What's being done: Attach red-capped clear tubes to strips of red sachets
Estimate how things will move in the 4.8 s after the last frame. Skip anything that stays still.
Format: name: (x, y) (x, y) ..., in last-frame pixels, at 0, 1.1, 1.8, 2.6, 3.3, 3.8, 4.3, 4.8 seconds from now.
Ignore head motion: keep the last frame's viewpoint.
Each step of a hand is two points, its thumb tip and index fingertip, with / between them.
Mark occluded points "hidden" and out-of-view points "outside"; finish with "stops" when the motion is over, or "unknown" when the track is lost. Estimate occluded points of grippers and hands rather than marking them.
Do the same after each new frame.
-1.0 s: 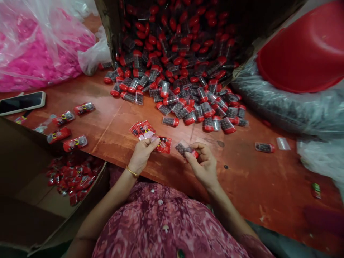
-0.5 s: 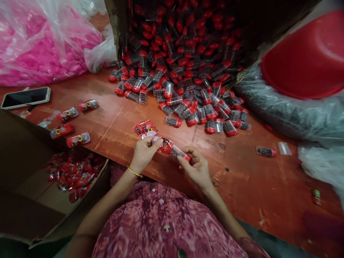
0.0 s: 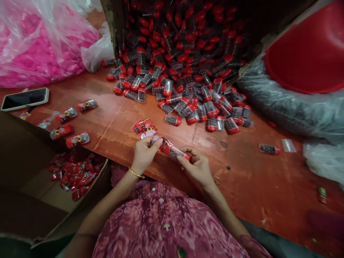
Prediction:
red-capped clear tube: (178, 153) (162, 143) (132, 136) (91, 141) stops
red printed sachet sleeve: (163, 145) (159, 141) (130, 136) (91, 141) stops
red-capped clear tube: (173, 120) (173, 120) (173, 120) (172, 131) (176, 130) (176, 130) (175, 129) (180, 138)
red printed sachet sleeve: hidden hidden hidden hidden (151, 132) (154, 137) (148, 132) (142, 136)
left hand: (163, 140)/(156, 149) (165, 140)/(165, 142) (136, 132)/(137, 134) (150, 130)/(150, 128) (152, 133)/(148, 127) (157, 137)/(154, 140) (151, 129)/(151, 133) (150, 131)/(150, 135)
right hand: (177, 157)/(180, 152) (170, 146)/(171, 144) (155, 142)/(154, 133) (173, 140)/(170, 139) (159, 130)/(156, 139) (165, 135)/(159, 145) (171, 131)/(176, 130) (178, 140)/(180, 137)

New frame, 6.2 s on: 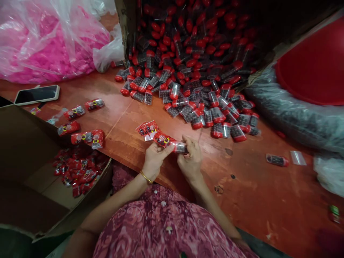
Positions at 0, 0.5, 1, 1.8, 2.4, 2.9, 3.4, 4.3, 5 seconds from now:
red-capped clear tube: (178, 147) (172, 143) (162, 141) (108, 133) stops
red printed sachet sleeve: (163, 140) (159, 137) (159, 140) (108, 133) stops
red-capped clear tube: hidden hidden hidden (182, 123) (181, 132) (182, 132) (183, 133) (178, 153) (164, 149)
red printed sachet sleeve: hidden hidden hidden hidden hidden (161, 133) (159, 135) (164, 140) (153, 141)
left hand: (173, 143)/(168, 140) (170, 141)/(167, 139) (170, 142)/(167, 139) (110, 123)/(121, 124) (153, 130)/(153, 129) (160, 138)/(161, 142) (159, 133)/(157, 137) (173, 144)/(170, 143) (171, 141)/(167, 139)
right hand: (181, 149)/(180, 135) (170, 148)/(174, 133) (172, 143)/(169, 140) (183, 126)/(189, 116) (173, 140)/(171, 135) (165, 135)/(164, 143) (180, 135)/(186, 129) (183, 153)/(175, 153) (170, 148)/(165, 150)

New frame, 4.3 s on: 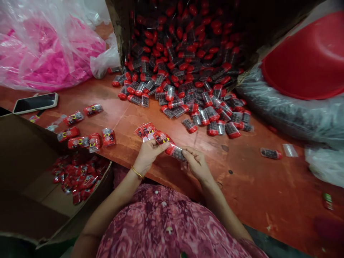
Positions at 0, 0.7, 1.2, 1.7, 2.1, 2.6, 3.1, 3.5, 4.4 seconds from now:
red-capped clear tube: (109, 137) (109, 137) (109, 137) (109, 137) (109, 137) (83, 137) (87, 138) stops
red printed sachet sleeve: (109, 137) (109, 137) (109, 137) (109, 137) (109, 137) (83, 137) (87, 138) stops
red-capped clear tube: (176, 152) (163, 148) (164, 143) (162, 142) (157, 139) (131, 137) (109, 136) stops
red printed sachet sleeve: (162, 140) (152, 141) (155, 136) (155, 131) (155, 137) (130, 136) (109, 136) stops
red-capped clear tube: (189, 125) (189, 125) (189, 125) (189, 125) (189, 125) (184, 127) (182, 136) stops
red printed sachet sleeve: hidden hidden hidden hidden hidden hidden hidden (158, 130) (162, 138)
tube in red printed sleeve: (78, 143) (78, 143) (78, 143) (78, 143) (78, 143) (66, 145) hidden hidden hidden
left hand: (171, 143)/(168, 142) (168, 140)/(165, 139) (161, 134)/(162, 136) (165, 135)/(167, 137) (161, 137)/(166, 143) (76, 134)/(94, 127) (151, 130)/(152, 129) (154, 130)/(154, 127) (161, 133)/(158, 135)
right hand: (181, 151)/(174, 152) (168, 148)/(164, 150) (166, 146)/(162, 143) (167, 144)/(165, 141) (159, 143)/(165, 146) (186, 130)/(186, 124) (181, 140)/(181, 134) (163, 137)/(160, 135) (183, 138)/(181, 133)

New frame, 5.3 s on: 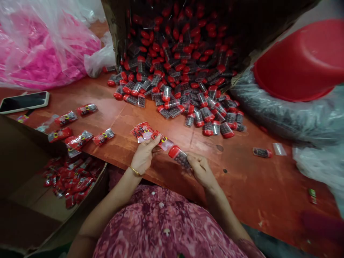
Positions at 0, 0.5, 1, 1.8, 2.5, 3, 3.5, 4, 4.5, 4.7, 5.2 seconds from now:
red-capped clear tube: (180, 157) (177, 155) (168, 144) (161, 141) (160, 143) (164, 142) (159, 142) (159, 138) (161, 136) (158, 138) (121, 139)
red printed sachet sleeve: (162, 141) (162, 141) (159, 135) (153, 130) (157, 132) (158, 130) (154, 135) (155, 133) (159, 132) (157, 137) (121, 138)
left hand: (162, 136)/(160, 139) (170, 142)/(166, 141) (167, 139)/(164, 139) (162, 133)/(163, 134) (165, 138)/(166, 140) (164, 137)/(168, 138) (165, 136)/(166, 135) (165, 136)/(167, 134) (166, 137)/(168, 147) (162, 139)/(167, 148) (83, 133)/(99, 129)
right hand: (185, 155)/(178, 161) (180, 152)/(178, 163) (172, 145)/(167, 148) (163, 145)/(160, 143) (166, 144)/(160, 146) (169, 143)/(163, 146) (165, 144)/(160, 144) (164, 144)/(160, 147) (165, 145)/(160, 145) (161, 146)/(163, 151) (180, 120)/(185, 116)

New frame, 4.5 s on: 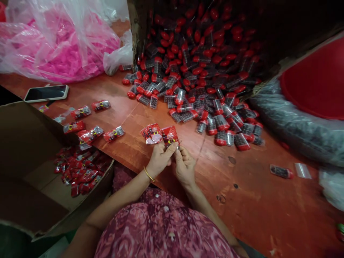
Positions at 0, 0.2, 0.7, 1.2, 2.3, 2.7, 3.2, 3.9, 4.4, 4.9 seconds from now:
red-capped clear tube: (171, 140) (168, 142) (131, 138) (98, 135) stops
red printed sachet sleeve: (170, 136) (167, 140) (131, 137) (98, 135) stops
red-capped clear tube: (202, 125) (202, 125) (203, 125) (192, 138) (196, 137) (196, 137) (196, 153) (184, 156) (179, 149) (177, 148)
left hand: (178, 142)/(178, 152) (173, 144)/(176, 154) (95, 128)/(111, 125) (136, 125)/(136, 122) (165, 138)/(164, 137) (173, 139)/(169, 140) (173, 137)/(169, 140) (181, 145)/(175, 142) (180, 140)/(176, 146) (178, 143)/(176, 148)
right hand: (175, 150)/(169, 149) (171, 150)/(171, 156) (192, 125)/(197, 121) (190, 145)/(193, 136) (175, 136)/(171, 144) (179, 140)/(172, 145) (203, 153)/(193, 153) (190, 157)/(182, 157) (183, 150)/(175, 152) unknown

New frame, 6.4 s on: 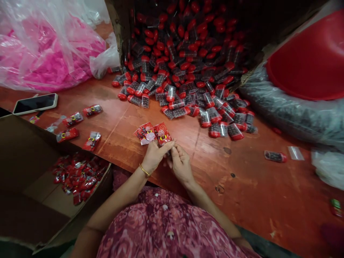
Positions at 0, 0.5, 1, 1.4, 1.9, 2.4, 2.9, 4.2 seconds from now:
red-capped clear tube: (167, 142) (176, 143) (175, 145) (177, 149) (175, 146) (176, 145) (128, 135) hidden
red printed sachet sleeve: (163, 135) (176, 143) (175, 144) (177, 149) (175, 146) (176, 144) (131, 133) hidden
left hand: (177, 142)/(174, 146) (177, 149)/(177, 142) (172, 152)/(175, 144) (171, 152)/(176, 143) (175, 150)/(178, 140) (175, 149)/(175, 140) (140, 135)/(139, 137) (148, 134)/(149, 132)
right hand: (171, 147)/(165, 148) (181, 147)/(179, 138) (175, 149)/(172, 148) (171, 155)/(169, 145) (171, 150)/(169, 148) (168, 148)/(168, 146) (171, 154)/(170, 142) (185, 142)/(183, 136)

